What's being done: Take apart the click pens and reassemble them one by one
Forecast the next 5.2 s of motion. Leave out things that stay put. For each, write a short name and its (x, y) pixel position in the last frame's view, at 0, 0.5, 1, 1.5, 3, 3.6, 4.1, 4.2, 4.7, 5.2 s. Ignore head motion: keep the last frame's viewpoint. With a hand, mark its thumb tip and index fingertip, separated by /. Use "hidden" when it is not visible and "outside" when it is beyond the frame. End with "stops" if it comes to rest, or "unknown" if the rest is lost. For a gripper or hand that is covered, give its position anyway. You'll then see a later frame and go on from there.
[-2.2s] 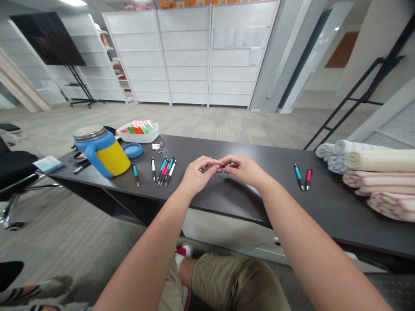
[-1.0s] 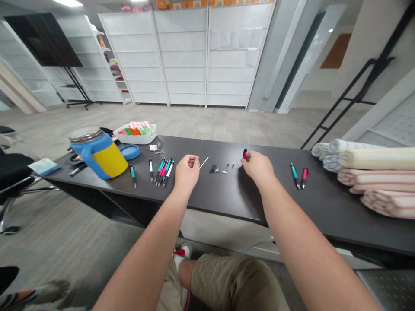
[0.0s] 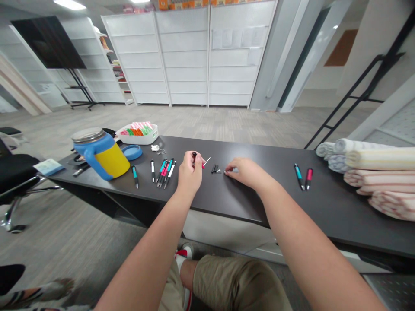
pink pen barrel: (194, 159) (209, 167) (212, 171) (211, 171) (212, 170) (207, 164) stops
small white click plunger: (225, 172) (222, 167) (221, 171) (223, 171) hidden (217, 162) stops
left hand: (199, 156)/(201, 158) (214, 167)/(215, 167) (213, 173)/(218, 172) (213, 173)/(218, 171) (215, 169)/(218, 165) (213, 164)/(215, 163) stops
right hand: (227, 173)/(226, 174) (226, 168)/(221, 167) (229, 169)/(221, 172) (228, 170)/(224, 171) (219, 164)/(218, 169) (218, 165)/(219, 163) (218, 165)/(218, 165) (218, 165)/(219, 164) (218, 163)/(220, 166) (217, 167)/(216, 165)

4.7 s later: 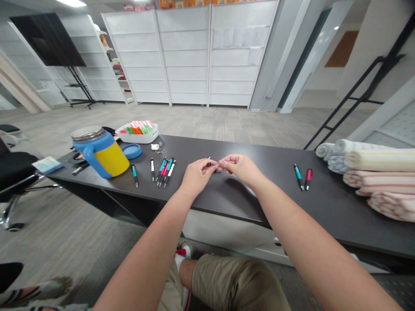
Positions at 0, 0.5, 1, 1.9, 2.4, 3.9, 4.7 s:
pink pen barrel: (208, 165) (207, 164) (195, 162) (196, 160) (199, 162) (201, 164) (206, 169)
white ink refill: (209, 158) (209, 158) (209, 158) (211, 150) (216, 154) (220, 157) (221, 160)
small white click plunger: (217, 162) (216, 162) (222, 157) (227, 155) (229, 151) stops
left hand: (215, 167)/(217, 166) (214, 166)/(215, 165) (203, 164)/(200, 163) (204, 159)/(204, 162) (207, 161)/(207, 163) (211, 163)/(211, 166) (216, 170)/(218, 171)
right hand: (218, 163)/(219, 166) (217, 166)/(216, 164) (222, 158)/(225, 159) (226, 154)/(227, 156) (230, 149)/(230, 152) (230, 149)/(230, 154) (227, 151)/(226, 155)

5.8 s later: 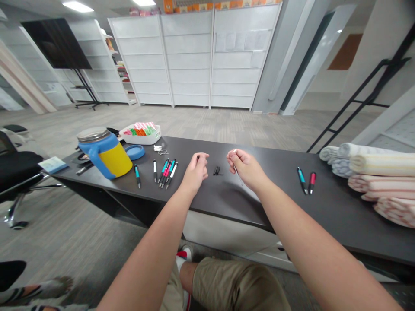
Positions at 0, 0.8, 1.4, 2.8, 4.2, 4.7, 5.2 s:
white ink refill: (238, 175) hidden hidden (221, 154) (237, 148) (230, 152) (227, 159)
left hand: (206, 156)/(208, 158) (211, 155)/(211, 159) (215, 161)/(215, 163) (216, 165)/(218, 159) (221, 168)/(222, 164) stops
right hand: (230, 152)/(228, 160) (212, 176)/(217, 184) (219, 164)/(223, 174) (233, 151)/(235, 150) (231, 152)/(230, 155) (226, 157)/(226, 156) (229, 155)/(229, 158)

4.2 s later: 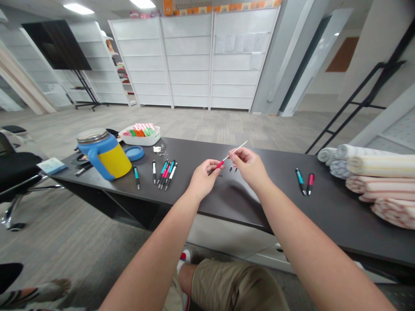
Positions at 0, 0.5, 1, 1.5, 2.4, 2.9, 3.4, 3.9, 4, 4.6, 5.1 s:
pink pen barrel: (217, 167) (217, 166) (217, 167) (219, 166) (205, 160) (208, 160) (209, 164) stops
white ink refill: (236, 149) (228, 153) (226, 160) (228, 158) (205, 150) (207, 149) (218, 158) (221, 160) stops
small metal spring: (220, 176) (220, 176) (220, 176) (220, 176) (220, 176) (219, 176) (229, 156) stops
left hand: (220, 169)/(221, 165) (220, 170)/(220, 165) (220, 170)/(221, 166) (222, 170)/(221, 167) (209, 161)/(208, 159) (210, 162)/(209, 159) (209, 167)/(212, 164) stops
right hand: (230, 154)/(229, 156) (225, 158)/(225, 157) (228, 156)/(228, 159) (226, 158)/(226, 163) (225, 167)/(225, 166) (221, 174)/(221, 176) (230, 160)/(229, 158) (231, 160)/(232, 152) stops

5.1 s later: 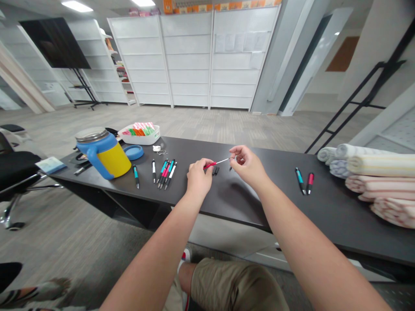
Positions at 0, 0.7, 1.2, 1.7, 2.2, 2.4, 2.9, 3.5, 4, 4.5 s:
pink pen barrel: (210, 165) (212, 165) (207, 161) (206, 161) (213, 163) (214, 163) (216, 164) stops
white ink refill: (222, 162) (222, 161) (208, 149) (207, 149) (216, 152) (219, 154) (221, 155) (224, 158) stops
black pen grip section: (216, 171) (216, 171) (215, 169) (214, 166) hidden hidden hidden (234, 147) (229, 152) (228, 155)
small metal spring: (230, 158) (225, 159) (208, 146) (206, 146) (217, 148) (221, 149) (223, 150) hidden hidden hidden
left hand: (211, 168)/(214, 165) (213, 168)/(216, 166) (209, 163)/(207, 160) (208, 162)/(207, 160) (214, 166)/(214, 162) (215, 167)/(216, 164) (217, 169)/(217, 165) (218, 170)/(219, 168) stops
right hand: (231, 162)/(231, 153) (226, 164)/(227, 156) (213, 175)/(215, 164) (214, 170)/(216, 162) (231, 154)/(233, 150) (231, 155)/(233, 150) (234, 151)/(237, 149) (238, 147)/(234, 147) (231, 152)/(228, 152) (227, 157)/(233, 152)

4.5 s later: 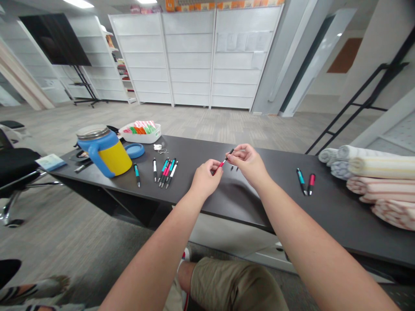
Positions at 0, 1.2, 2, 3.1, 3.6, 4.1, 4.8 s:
right hand: (229, 156)/(235, 152) (223, 163)/(226, 163) (227, 157)/(224, 155) (224, 161)/(226, 163) (224, 161)/(225, 163) (226, 159)/(227, 162) (223, 164)/(228, 168)

